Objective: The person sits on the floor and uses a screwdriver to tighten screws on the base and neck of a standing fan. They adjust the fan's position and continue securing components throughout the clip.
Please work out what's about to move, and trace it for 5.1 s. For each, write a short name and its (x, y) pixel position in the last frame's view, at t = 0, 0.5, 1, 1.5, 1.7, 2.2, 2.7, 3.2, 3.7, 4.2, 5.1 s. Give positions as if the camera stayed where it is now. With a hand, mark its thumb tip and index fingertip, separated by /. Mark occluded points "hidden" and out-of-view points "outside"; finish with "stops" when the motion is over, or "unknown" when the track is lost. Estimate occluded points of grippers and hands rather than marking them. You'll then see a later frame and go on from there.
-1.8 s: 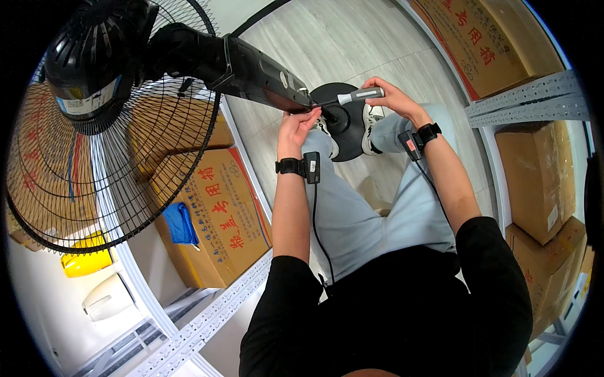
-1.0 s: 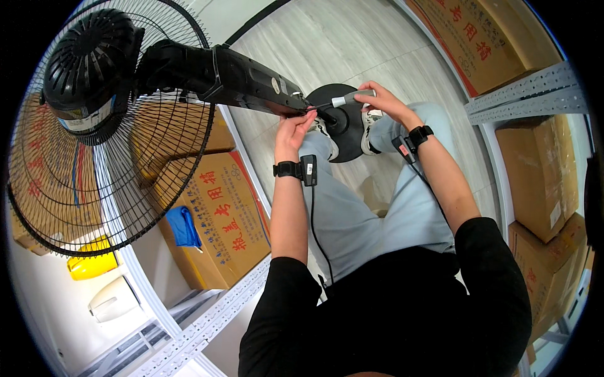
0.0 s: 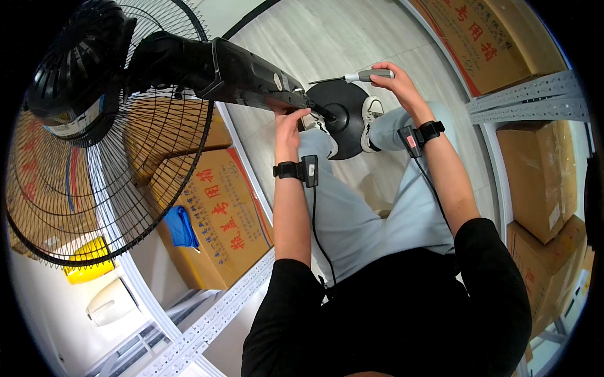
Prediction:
black pedestal fan: (229, 72) (233, 70) (233, 68) (232, 69) (232, 68) (232, 66) (231, 68) (186, 120) (186, 114) (96, 163) (160, 206)
gray-handled screwdriver: (355, 76) (339, 74) (337, 75) (337, 73) (337, 74) (337, 73) (347, 69) (382, 42) (348, 75) (242, 63) (330, 82)
left hand: (309, 111)/(292, 95) (310, 112)/(295, 95) (311, 111)/(297, 96) (311, 111)/(296, 96) (311, 110)/(297, 95) (310, 111)/(296, 95) (306, 104)/(283, 88) (266, 66)/(222, 52) (266, 95)/(245, 69) (193, 125)/(210, 105) (187, 110)/(203, 85)
right hand: (373, 76)/(372, 69) (355, 71)/(354, 64) (353, 66)/(355, 68) (353, 64)/(352, 58) (352, 64)/(353, 61) (352, 70)/(352, 63) (363, 65)/(363, 58) (410, 31)/(406, 37) (312, 51)/(320, 43) (209, 66)/(225, 30) (284, 54)/(294, 46)

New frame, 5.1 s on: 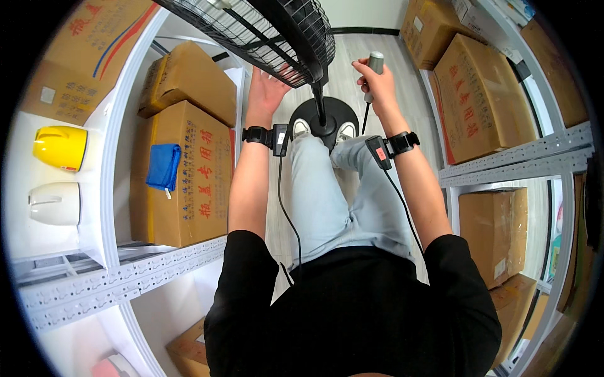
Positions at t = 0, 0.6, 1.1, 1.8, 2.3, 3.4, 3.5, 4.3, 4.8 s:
black pedestal fan: (314, 64) (324, 37) stops
gray-handled screwdriver: (370, 93) (373, 101) (407, 104) (395, 117) (388, 112) (411, 102) (414, 100) (465, 61) hidden
left hand: (260, 61)/(279, 54) (272, 80)/(276, 70) (188, 25)/(174, 18) (173, 19)/(166, 12) (165, 49)/(157, 44) (136, 41)/(131, 26) (139, 37)/(134, 22) unknown
right hand: (355, 64)/(360, 64) (366, 71)/(369, 71) (413, 69)/(408, 70) (409, 87)/(401, 88) (399, 80)/(390, 83) (442, 95)/(431, 93) (444, 96)/(435, 93) (500, 88)/(494, 74) unknown

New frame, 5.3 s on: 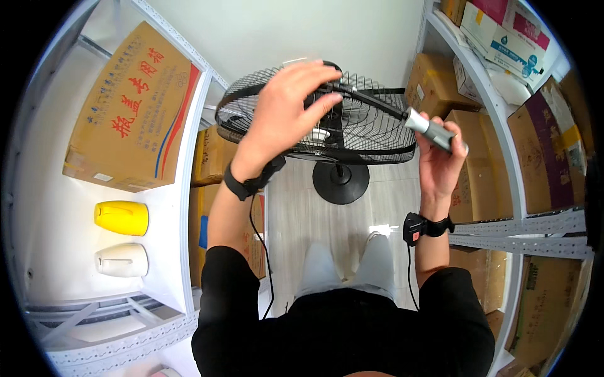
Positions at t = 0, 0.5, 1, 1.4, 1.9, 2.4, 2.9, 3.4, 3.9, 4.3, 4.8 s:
gray-handled screwdriver: (415, 121) (401, 111) (404, 115) (407, 114) (409, 110) (407, 109) (408, 115) (406, 114) (408, 120) (409, 111) (407, 119)
left hand: (334, 98)/(334, 76) (329, 100)/(327, 83) (330, 100)/(331, 79) (332, 99)/(326, 74) (327, 101)/(321, 75) (331, 97)/(322, 66) (330, 99)/(322, 71) stops
right hand: (457, 137)/(444, 122) (439, 115)/(426, 113) (439, 120)/(431, 120) (431, 121)/(431, 112) (435, 116)/(439, 107) (432, 115)/(431, 105) (434, 121)/(434, 112) (444, 114)/(437, 105) (433, 123)/(433, 112) (444, 119)/(440, 106) (436, 124)/(437, 112)

